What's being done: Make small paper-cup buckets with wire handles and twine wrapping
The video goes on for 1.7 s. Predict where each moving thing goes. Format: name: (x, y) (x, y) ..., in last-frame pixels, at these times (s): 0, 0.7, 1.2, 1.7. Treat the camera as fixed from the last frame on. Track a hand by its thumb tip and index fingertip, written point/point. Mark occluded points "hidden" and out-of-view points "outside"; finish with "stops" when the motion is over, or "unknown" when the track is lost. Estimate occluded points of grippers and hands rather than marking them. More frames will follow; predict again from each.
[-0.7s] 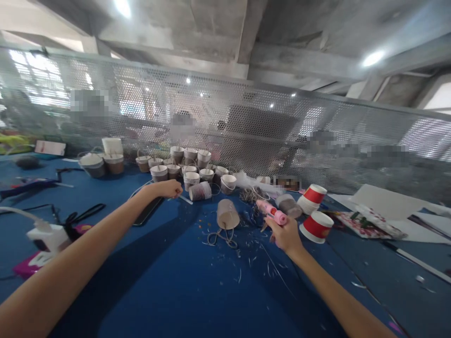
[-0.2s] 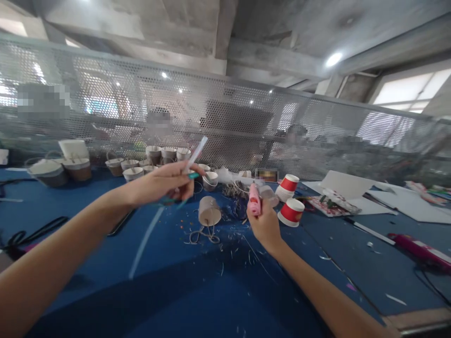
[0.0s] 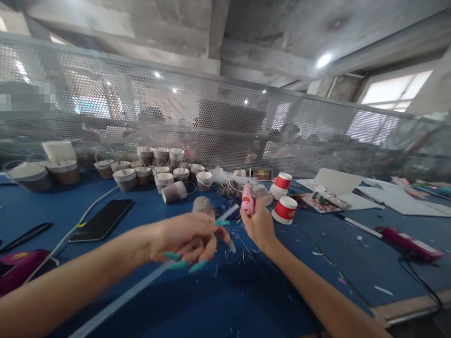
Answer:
pink hot glue gun: (247, 201) (242, 202) (234, 210) (235, 226)
long translucent glue stick: (159, 272) (192, 281) (243, 285) (268, 299)
left hand: (222, 226)/(226, 239) (233, 233)/(228, 246) (249, 236)/(254, 244) (272, 260)/(287, 290)
right hand: (245, 207)/(250, 207) (240, 210)/(246, 208) (232, 214)/(236, 217) (228, 229)/(233, 234)

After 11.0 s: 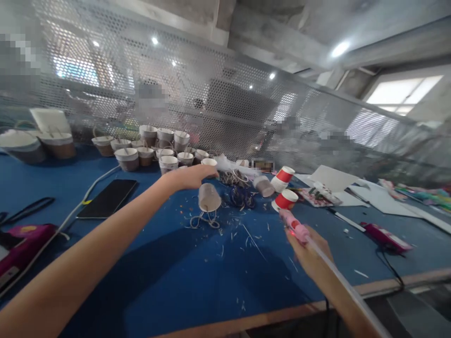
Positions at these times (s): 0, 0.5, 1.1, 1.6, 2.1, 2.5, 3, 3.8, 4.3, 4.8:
pink hot glue gun: (295, 227) (302, 237) (299, 233) stops
long translucent glue stick: (349, 286) (251, 251) stops
twine-wrapped cup with wire handle: (209, 197) (207, 198) (203, 201) (203, 201) (207, 200) (207, 201) (211, 198) (211, 192) (209, 137) (218, 141)
red and white paper cup: (283, 178) (283, 178) (283, 178) (274, 176) stops
left hand: (198, 176)/(218, 177) (200, 185)/(210, 182) (199, 184)/(204, 183) (199, 187)/(206, 185) (203, 185)/(209, 185) (201, 187)/(208, 186) (199, 191)/(213, 182) (203, 195)/(217, 182) (207, 157)/(204, 131) (217, 161)/(208, 138)
right hand: (288, 231)/(291, 238) (302, 231)/(316, 230) (282, 162)/(288, 161) (276, 160)/(275, 162) (270, 163)/(272, 164) (271, 163)/(272, 164) (279, 152)/(282, 158) (271, 165)/(264, 171) (253, 123)/(251, 134) (260, 125)/(263, 147)

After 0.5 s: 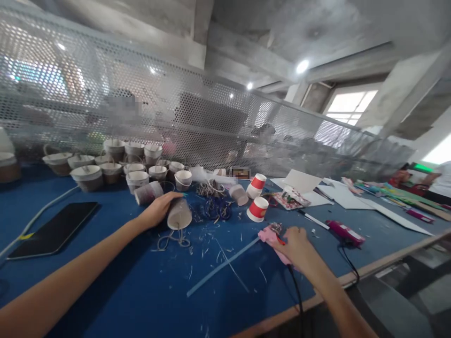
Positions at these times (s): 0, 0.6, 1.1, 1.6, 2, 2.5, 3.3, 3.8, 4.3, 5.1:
twine-wrapped cup with wire handle: (179, 214) (176, 217) (175, 217) (179, 216) (180, 217) (184, 214) (182, 208) (168, 157) (175, 162) (173, 157)
red and white paper cup: (256, 186) (256, 186) (250, 183) stops
left hand: (171, 201)/(182, 197) (171, 200)/(178, 197) (172, 203)/(179, 199) (175, 200)/(183, 199) (174, 202)/(182, 200) (171, 207)/(186, 196) (174, 211)/(188, 197) (169, 175)/(164, 149) (177, 180)/(166, 157) (156, 164)/(157, 134)
right hand: (272, 238)/(285, 235) (256, 170)/(261, 168) (252, 167)/(252, 169) (248, 170)/(249, 171) (248, 170)/(250, 170) (251, 161)/(255, 166) (229, 181)/(226, 186) (197, 147)/(202, 155) (210, 147)/(218, 165) (227, 153)/(231, 169)

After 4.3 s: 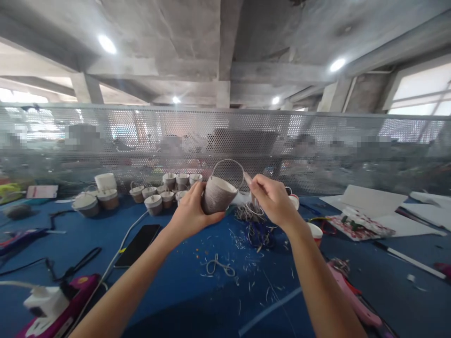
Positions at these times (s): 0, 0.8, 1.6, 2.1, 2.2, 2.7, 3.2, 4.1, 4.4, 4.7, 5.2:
twine-wrapped cup with wire handle: (218, 194) (219, 194) (219, 218) (219, 215) (221, 215) (220, 215) (220, 214) (217, 218) (214, 221) stops
twine-wrapped cup with wire handle: (281, 219) (281, 219) (281, 219) (281, 219) (281, 219) (281, 219) (278, 201) (220, 200) (220, 196) (221, 197) (225, 190)
left hand: (221, 210)/(211, 190) (206, 199)/(208, 178) (206, 222)/(220, 210) (213, 220)/(220, 207) (212, 221)/(218, 206) (214, 225)/(220, 206) (212, 220)/(217, 204) (225, 222)/(203, 190) (220, 214)/(209, 183) (221, 210)/(212, 184) (219, 196)/(220, 179)
right hand: (249, 182)/(257, 197) (264, 185)/(271, 199) (281, 212)/(299, 222) (284, 215)/(293, 221) (286, 212)/(295, 218) (277, 201)/(284, 195) (269, 199)/(272, 191) (218, 213)/(225, 187) (215, 213)/(224, 180) (216, 213)/(223, 182) (229, 203)/(222, 176)

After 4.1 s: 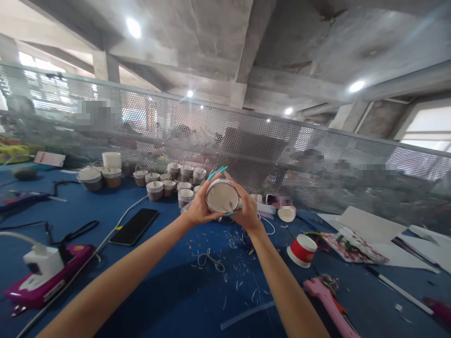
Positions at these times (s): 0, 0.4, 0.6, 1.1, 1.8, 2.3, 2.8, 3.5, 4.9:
twine-wrapped cup with wire handle: (223, 196) (224, 193) (226, 194) (232, 187) (223, 196) (232, 187) (232, 203) (214, 189) (164, 202)
sheer white pleated fabric: (265, 208) (265, 208) (265, 208) (265, 208) (265, 208) (265, 208) (265, 208) (265, 208) (243, 198)
left hand: (226, 218)/(212, 182) (223, 208)/(217, 177) (224, 205)/(219, 179) (225, 191)/(228, 175) (218, 188)/(215, 195) (219, 191)/(227, 174) (225, 212)/(232, 177) (214, 197)/(216, 159) (153, 202)/(164, 190)
right hand: (221, 207)/(234, 183) (218, 207)/(232, 176) (220, 207)/(231, 178) (234, 199)/(232, 171) (229, 204)/(221, 178) (229, 196)/(232, 176) (231, 207)/(222, 196) (234, 189)/(231, 195) (250, 193)/(254, 188)

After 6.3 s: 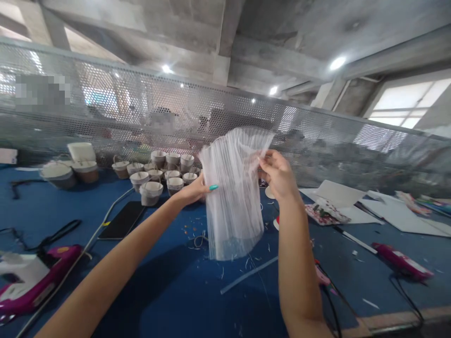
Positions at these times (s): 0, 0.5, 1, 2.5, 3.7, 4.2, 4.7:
sheer white pleated fabric: (234, 192) (229, 177) (222, 171) (198, 210) (156, 229) stops
left hand: (216, 188)/(218, 166) (206, 164)/(206, 168) (188, 151)/(192, 156) (183, 166)/(182, 174) (160, 179)/(162, 178) unknown
right hand: (258, 159)/(259, 155) (264, 163)/(264, 162) (265, 166)/(267, 164) (230, 173)/(225, 181) (215, 153)/(221, 157) (229, 206)/(233, 208) (220, 198)/(224, 195)

